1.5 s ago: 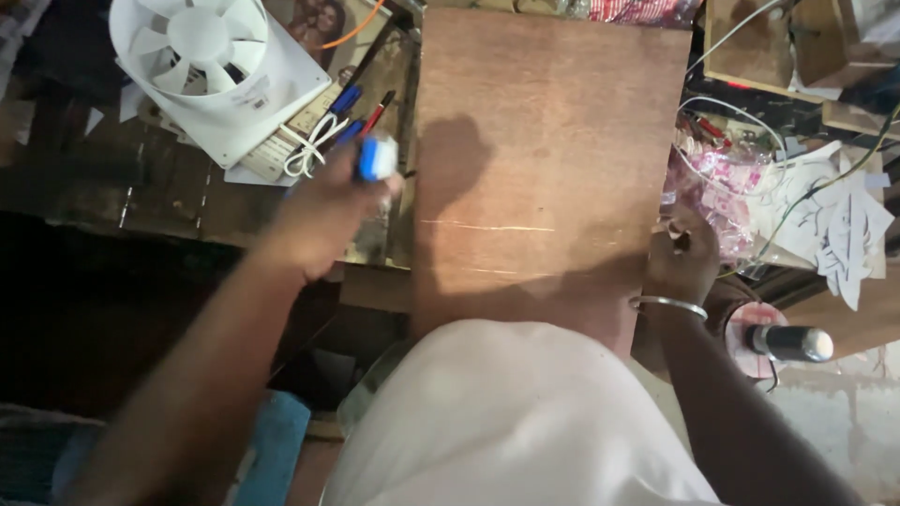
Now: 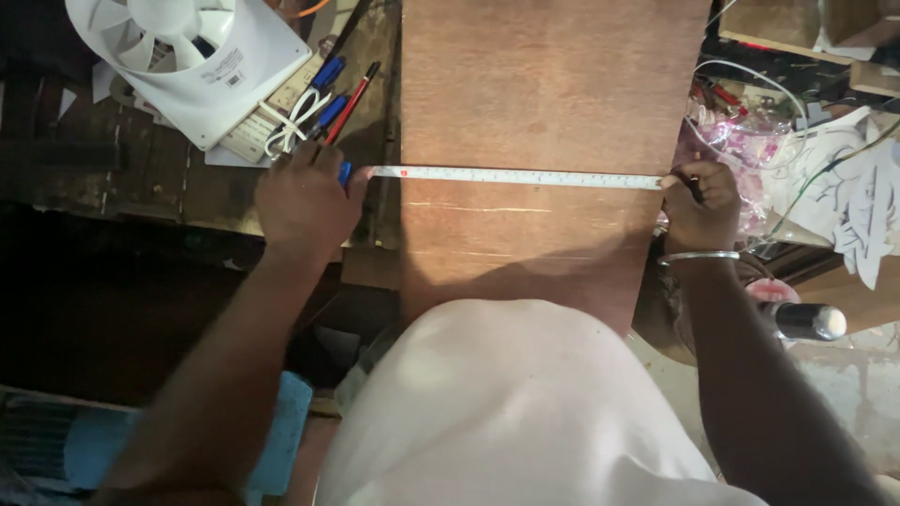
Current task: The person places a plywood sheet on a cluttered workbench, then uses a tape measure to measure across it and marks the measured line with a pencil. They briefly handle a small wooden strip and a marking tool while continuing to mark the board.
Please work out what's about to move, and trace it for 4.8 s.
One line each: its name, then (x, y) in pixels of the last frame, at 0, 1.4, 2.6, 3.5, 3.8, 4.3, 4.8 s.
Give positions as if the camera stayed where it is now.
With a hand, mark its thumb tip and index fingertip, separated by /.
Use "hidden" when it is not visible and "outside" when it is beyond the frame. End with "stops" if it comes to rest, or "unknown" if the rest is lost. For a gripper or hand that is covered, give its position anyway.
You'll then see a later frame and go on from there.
blue and white tape measure: (345, 174) (365, 168) stops
short orange pencil: hidden hidden (545, 188) (543, 187) (542, 187) (543, 188) (650, 157)
left hand: (368, 174)/(334, 164) (385, 175)/(385, 168) stops
right hand: (668, 182)/(680, 175) (616, 184)/(616, 176) (552, 196)/(552, 187) (553, 198)/(553, 189) (552, 198)/(550, 188) (554, 195)/(553, 187) (632, 182)/(634, 162)

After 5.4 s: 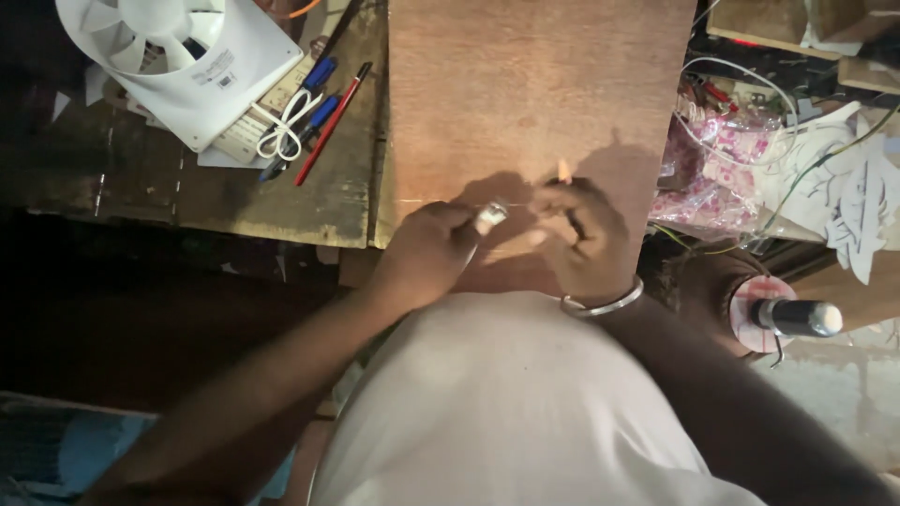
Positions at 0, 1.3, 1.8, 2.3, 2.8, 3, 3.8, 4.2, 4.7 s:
blue and white tape measure: (482, 221) (710, 204) (711, 203) (712, 200) (681, 200) (664, 206) stops
short orange pencil: (564, 173) hidden hidden hidden (675, 166) (651, 169) (539, 185) stops
left hand: (486, 233)/(481, 226) (410, 186)/(383, 185) (402, 176)/(390, 177) (405, 181)/(389, 186) (415, 182)/(388, 187) stops
right hand: (524, 229)/(533, 203) (677, 199)/(699, 194) (680, 201)/(699, 197) (679, 202)/(696, 194) (650, 201)/(660, 189) (661, 186)/(664, 179) (546, 190)/(540, 179) (543, 194)/(542, 191) (543, 194)/(543, 190)

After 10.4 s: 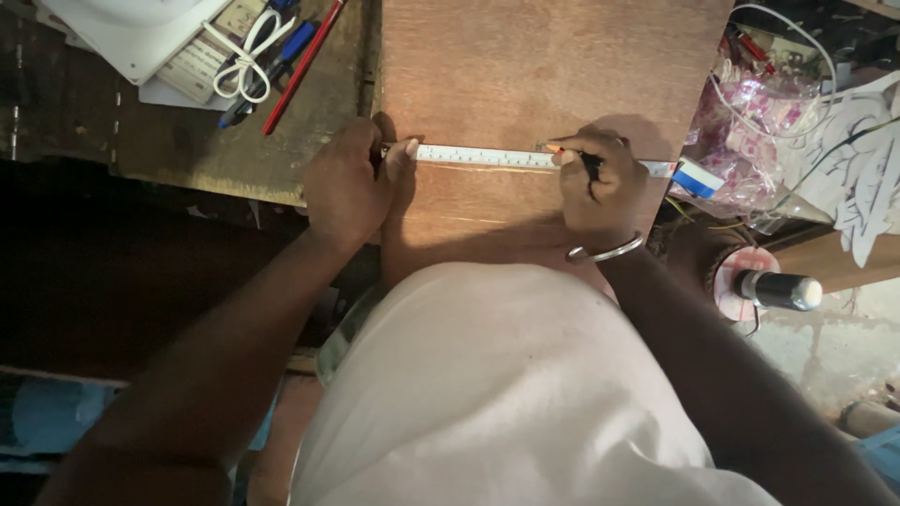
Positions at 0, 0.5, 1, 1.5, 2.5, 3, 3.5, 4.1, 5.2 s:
plywood sheet: (536, 112) (536, 112) (536, 112) (536, 112) (536, 112) (536, 112) (536, 112) (554, 105) outside
blue and white tape measure: (696, 179) (692, 179) (696, 176) (698, 187) (636, 244) (537, 259) (275, 123) (83, 95) (97, 123)
short orange pencil: (554, 148) (545, 150) (548, 145) (579, 157) (650, 185) (550, 185) hidden hidden hidden
left hand: (412, 143)/(378, 149) (412, 144)/(381, 148) (411, 145)/(382, 129) (409, 153)/(398, 135) (456, 194)/(447, 195) (536, 241)/(546, 207) (315, 153)/(264, 69) (140, 100)/(41, 71) (577, 83)/(583, 109)
right hand: (566, 155)/(558, 149) (555, 157)/(557, 151) (559, 151)/(557, 147) (702, 179)/(718, 153) (619, 232)/(634, 201) (527, 261)/(539, 207) (708, 145)/(725, 108) (684, 128)/(669, 128) outside

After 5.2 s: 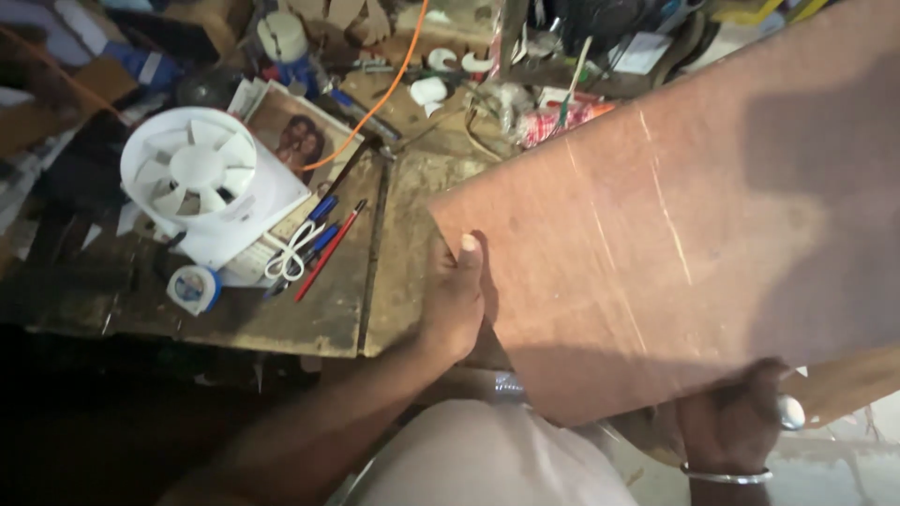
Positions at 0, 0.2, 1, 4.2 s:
plywood sheet: (717, 232) (731, 234) (501, 307) (463, 302)
left hand: (470, 244)/(486, 260) (471, 191)/(479, 201) (391, 205)/(382, 211) (371, 274)/(367, 272)
right hand: (787, 356)/(743, 310) (776, 375)/(737, 333) (645, 407)/(642, 395) (672, 392)/(671, 390)

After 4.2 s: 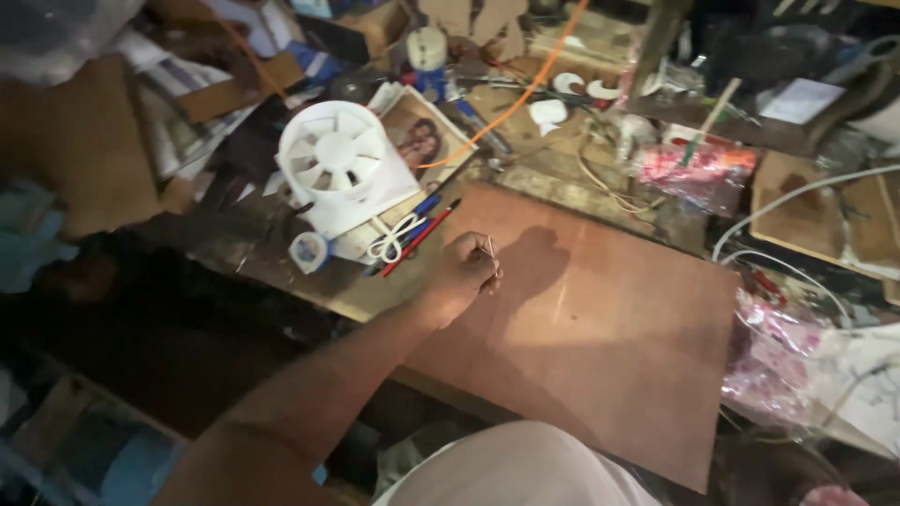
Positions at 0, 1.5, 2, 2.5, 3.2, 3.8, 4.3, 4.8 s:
small wooden strip: (174, 197) (174, 197) (174, 197) (152, 180) (152, 150) (139, 129) (568, 285) (737, 432)
thin metal nail: (489, 250) (263, 225) (188, 199) hidden hidden hidden hidden (594, 267)
left hand: (494, 261)/(490, 258) (274, 232)/(278, 241) (196, 202)/(185, 199) (174, 187)/(167, 175) (156, 164)/(149, 153) (113, 133)/(95, 103) (510, 293)/(532, 283) (589, 279)/(594, 277)

